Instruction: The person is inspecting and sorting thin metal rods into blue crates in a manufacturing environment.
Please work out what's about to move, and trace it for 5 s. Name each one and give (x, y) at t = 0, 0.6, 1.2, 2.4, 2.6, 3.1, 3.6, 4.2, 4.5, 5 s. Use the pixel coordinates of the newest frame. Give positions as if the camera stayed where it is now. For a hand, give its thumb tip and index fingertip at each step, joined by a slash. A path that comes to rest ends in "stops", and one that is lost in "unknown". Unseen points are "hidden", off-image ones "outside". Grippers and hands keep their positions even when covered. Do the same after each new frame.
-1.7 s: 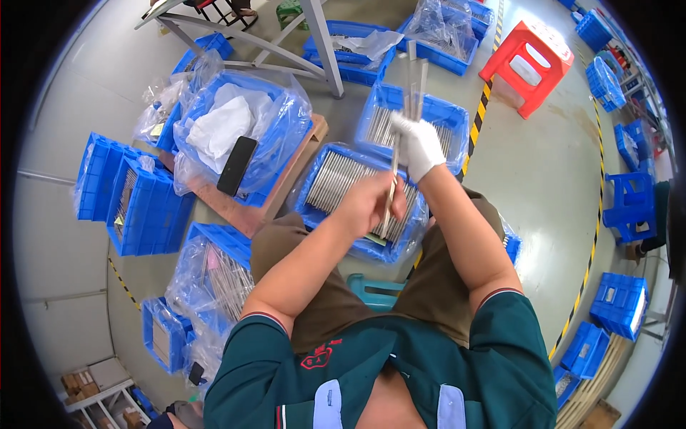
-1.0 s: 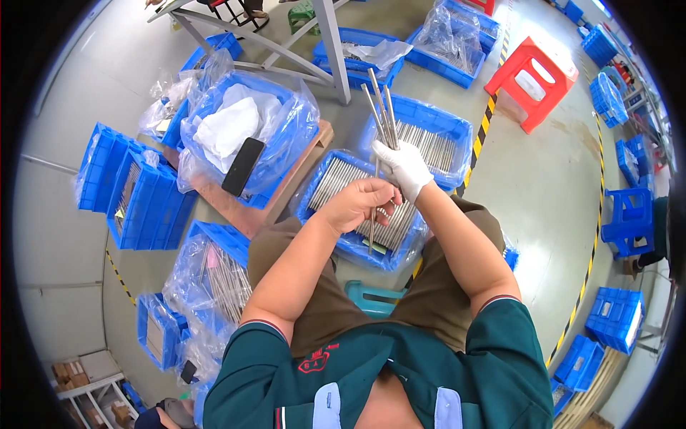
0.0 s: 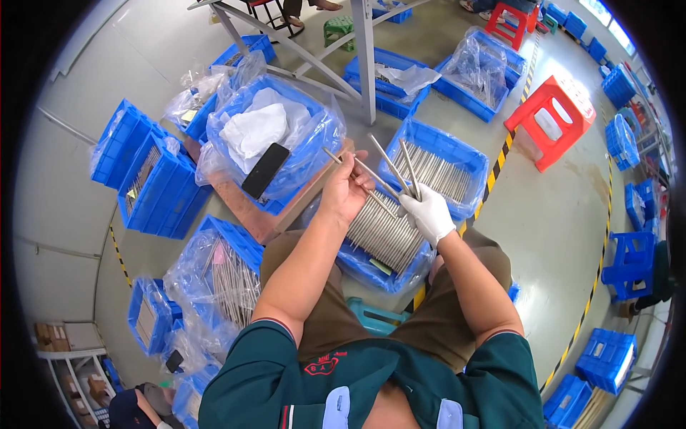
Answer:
bunch of thin metal rods: (391, 184) (394, 186) (391, 182) (395, 198) (392, 193) (373, 186) (380, 190) (389, 192) (392, 192) (394, 228)
left hand: (347, 152)/(363, 155) (378, 172)/(391, 174) (378, 175)/(387, 182) (396, 198)/(404, 215) (390, 193)/(398, 211) (343, 153)/(359, 156) (369, 163)/(384, 167) (387, 179)/(398, 185) (395, 189)/(398, 202) (400, 212)/(405, 225)
right hand: (403, 196)/(403, 199) (393, 186)/(394, 189) (394, 180)/(393, 189) (391, 181)/(395, 195) (396, 172)/(397, 189) (402, 201)/(401, 209) (397, 194)/(394, 200) (396, 183)/(393, 196) (404, 168)/(399, 184) (461, 136)/(457, 153)

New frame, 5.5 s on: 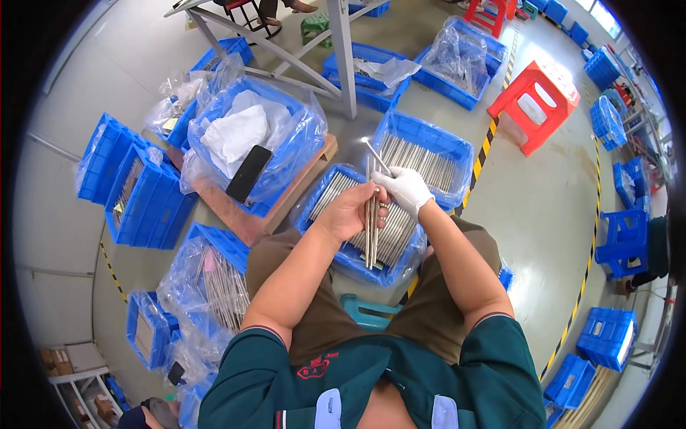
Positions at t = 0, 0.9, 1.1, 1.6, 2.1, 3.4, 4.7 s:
bunch of thin metal rods: (372, 206) (361, 194) (355, 189) (371, 202) (363, 196) (365, 192) (391, 215)
left hand: (368, 183)/(379, 197) (355, 167)/(367, 176) (336, 155)/(352, 163) (369, 170)/(383, 177) (358, 165)/(369, 170) (366, 169)/(379, 177) (397, 198)/(396, 213)
right hand: (374, 176)/(380, 190) (392, 179)/(388, 178) (396, 196)/(382, 181) (383, 186)/(383, 161) (378, 175)/(367, 175) (381, 178)/(379, 197) (415, 145)/(407, 155)

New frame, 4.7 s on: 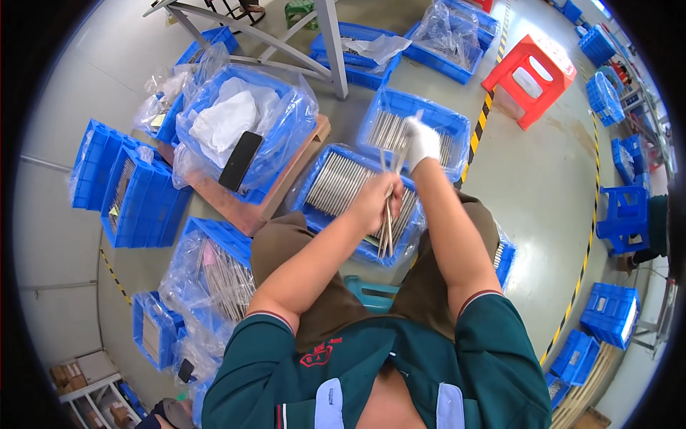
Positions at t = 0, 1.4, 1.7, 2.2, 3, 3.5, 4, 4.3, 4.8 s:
bunch of thin metal rods: (390, 193) (457, 119) (443, 154) stops
small metal pin: hidden hidden (346, 166) (353, 157) (359, 166) (360, 165) (364, 165) stops
left hand: (395, 176)/(395, 191) (349, 158)/(356, 170) (342, 159)/(350, 173) (350, 151)/(359, 167) (357, 160)/(364, 174) (358, 160)/(365, 174) (363, 159)/(370, 174) stops
right hand: (410, 121)/(403, 131) (464, 105)/(462, 109) (449, 136)/(452, 146) (454, 150)/(455, 154) (441, 172)/(442, 175) (446, 148)/(447, 140) (445, 145)/(447, 142) (441, 158)/(440, 159) (445, 156)/(444, 159)

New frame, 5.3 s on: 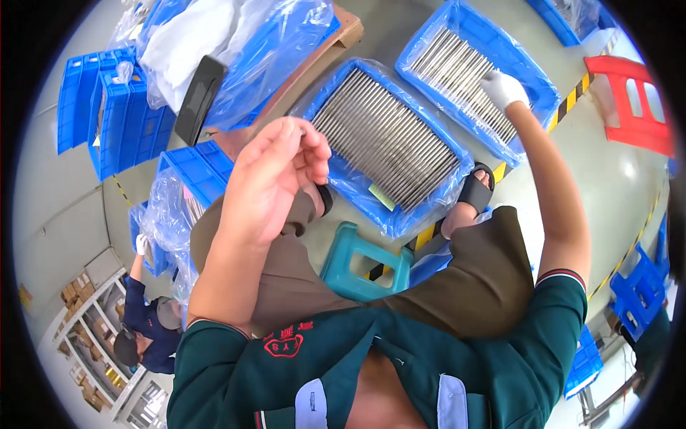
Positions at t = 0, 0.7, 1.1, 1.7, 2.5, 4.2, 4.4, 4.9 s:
bunch of thin metal rods: hidden hidden (399, 128) (399, 140) (432, 162) (455, 194) (496, 168) (569, 193)
small metal pin: (318, 161) (213, 164) (206, 161) hidden hidden hidden hidden hidden
left hand: (288, 125)/(313, 143) (196, 154)/(226, 172) (191, 153)/(220, 168) (229, 114)/(258, 129) (285, 74)/(322, 73) (388, 165)/(417, 177) (380, 153)/(399, 173) (435, 244)/(424, 270)
right hand: (481, 80)/(485, 81) (369, 139)/(379, 143) (394, 147)/(401, 149) (397, 141)/(394, 161) (428, 203)/(427, 198) (423, 211)/(415, 213) (469, 184)/(456, 180) (538, 150)/(526, 169)

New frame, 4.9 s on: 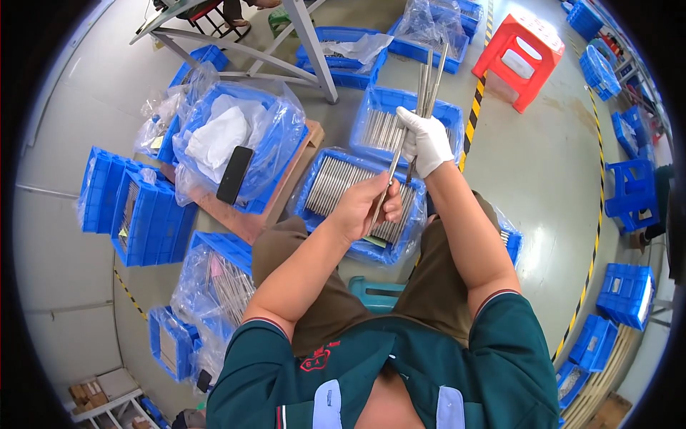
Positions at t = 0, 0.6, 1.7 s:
bunch of thin metal rods: (421, 113) (384, 133) (374, 150)
left hand: (384, 173)/(390, 195) (371, 175)/(384, 187) (358, 148)/(370, 153)
right hand: (401, 111)/(406, 124) (368, 133)/(376, 145) (368, 155)/(366, 156)

